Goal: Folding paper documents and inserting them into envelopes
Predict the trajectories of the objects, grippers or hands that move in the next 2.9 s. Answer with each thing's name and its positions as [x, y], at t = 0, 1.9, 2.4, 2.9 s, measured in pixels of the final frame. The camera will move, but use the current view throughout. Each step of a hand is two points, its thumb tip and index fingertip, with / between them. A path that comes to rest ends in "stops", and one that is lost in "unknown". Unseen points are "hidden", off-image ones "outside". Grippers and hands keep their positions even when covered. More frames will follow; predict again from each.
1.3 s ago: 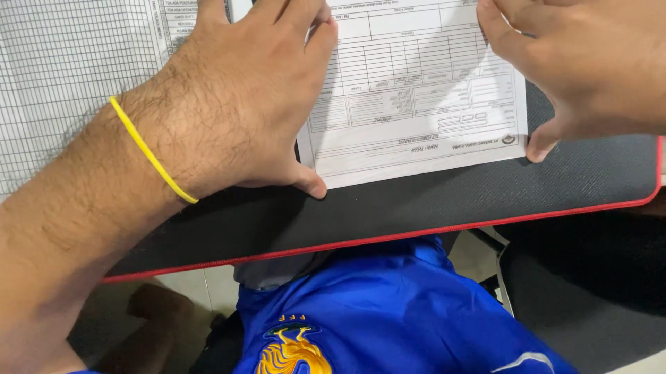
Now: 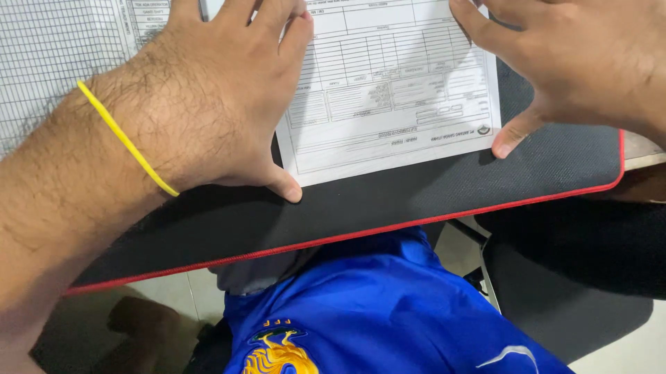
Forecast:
white printed paper form: [377, 75] [356, 23] [375, 37] [364, 38]
left hand: [292, 203]/[293, 18] [269, 28]/outside [273, 71]/[278, 20] [340, 115]/[352, 72]

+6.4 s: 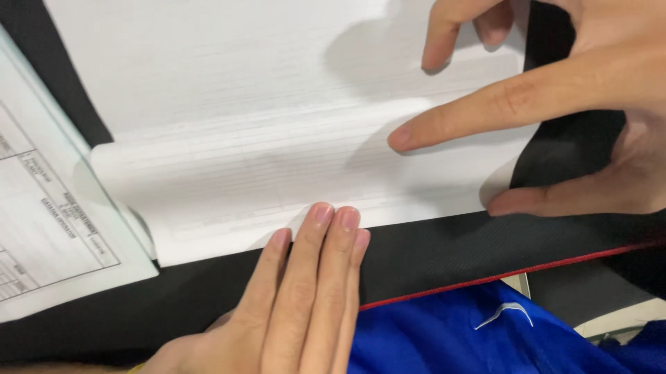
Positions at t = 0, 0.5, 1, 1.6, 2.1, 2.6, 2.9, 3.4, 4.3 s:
white printed paper form: [307, 119] [275, 142] [296, 137] [289, 126] [275, 120] [274, 115] [264, 129] [275, 119] [291, 93]
left hand: [344, 289]/[360, 226] [255, 278]/[317, 262] [153, 284]/[186, 280] [186, 237]/[164, 296] [197, 267]/[203, 269] [171, 269]/[236, 260] [237, 266]/[222, 282] [255, 251]/[248, 243] [288, 275]/[318, 234]

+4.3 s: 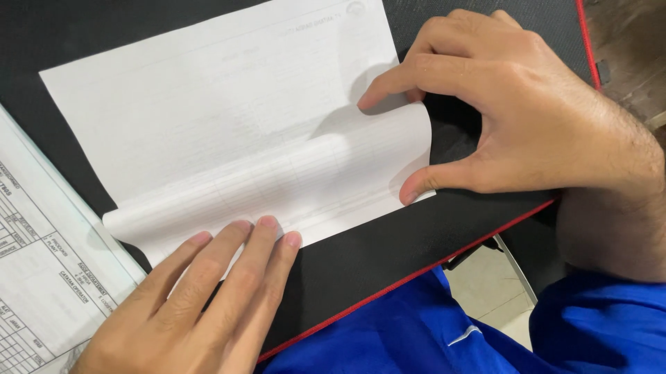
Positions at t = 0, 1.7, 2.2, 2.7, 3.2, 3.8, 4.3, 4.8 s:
white printed paper form: [250, 140] [245, 166] [255, 161] [260, 157] [262, 150] [255, 147] [265, 146] [285, 133]
left hand: [271, 268]/[289, 236] [172, 290]/[241, 257] [228, 281]/[249, 283] [270, 261]/[269, 240] [241, 258]/[276, 245] [231, 251]/[283, 242] [240, 251]/[271, 235] [258, 241]/[136, 217]

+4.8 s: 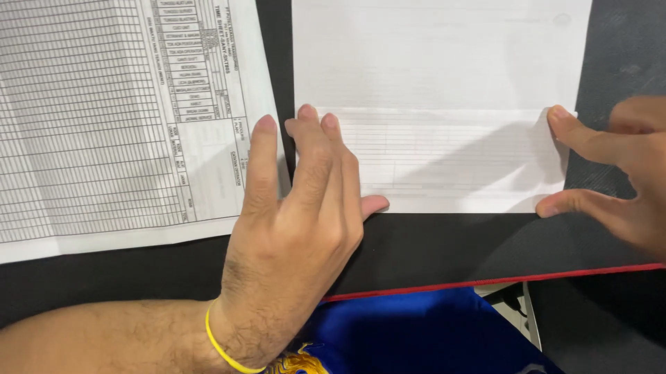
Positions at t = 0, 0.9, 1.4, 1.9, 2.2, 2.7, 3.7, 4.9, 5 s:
white printed paper form: [435, 102] [417, 102] [429, 102] [428, 101] [431, 100] [432, 105] [454, 150] [434, 74] [432, 71]
left hand: [385, 185]/[320, 118] [315, 187]/[295, 113] [313, 213]/[293, 115] [311, 208]/[301, 112] [315, 205]/[301, 111] [333, 228]/[287, 125] [321, 17]/outside [421, 143]/[468, 131] [389, 97]/[431, 85]
right hand: [545, 210]/[553, 108] [502, 139]/[345, 105] [543, 196]/[493, 96] [550, 209]/[572, 103] [552, 208]/[589, 102] [523, 225]/[521, 150] unknown

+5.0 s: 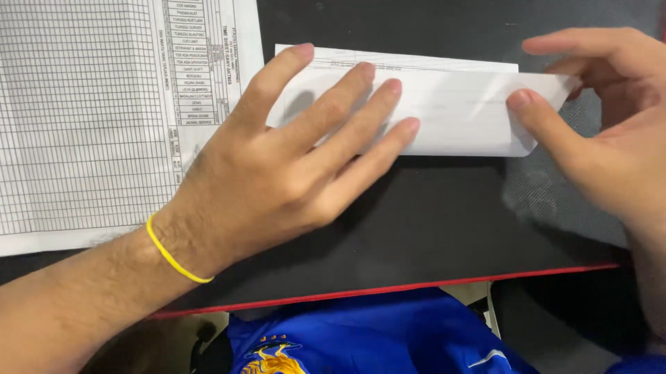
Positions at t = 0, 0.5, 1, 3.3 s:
white printed paper form: [406, 106] [403, 94] [399, 87] [395, 100]
left hand: [372, 125]/[405, 117] [359, 118]/[393, 82] [360, 94]/[392, 69] [348, 100]/[380, 59]
right hand: [516, 92]/[531, 50] [463, 133]/[481, 107] [476, 137]/[496, 92] [481, 159]/[491, 92]

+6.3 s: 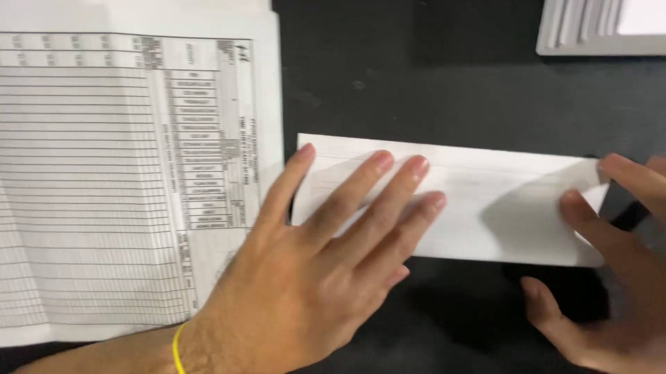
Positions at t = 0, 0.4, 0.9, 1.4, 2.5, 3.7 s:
white printed paper form: [447, 203] [446, 211] [450, 220] [445, 224] [447, 200] [443, 230]
left hand: [406, 257]/[435, 195] [341, 255]/[419, 206] [321, 243]/[416, 228] [317, 235]/[411, 232] [318, 228]/[426, 219] [255, 256]/[410, 219]
right hand: [535, 288]/[570, 200] [514, 283]/[562, 214] [442, 263]/[598, 290] [378, 245]/[553, 270] [527, 243]/[646, 196] [449, 356]/[439, 257]

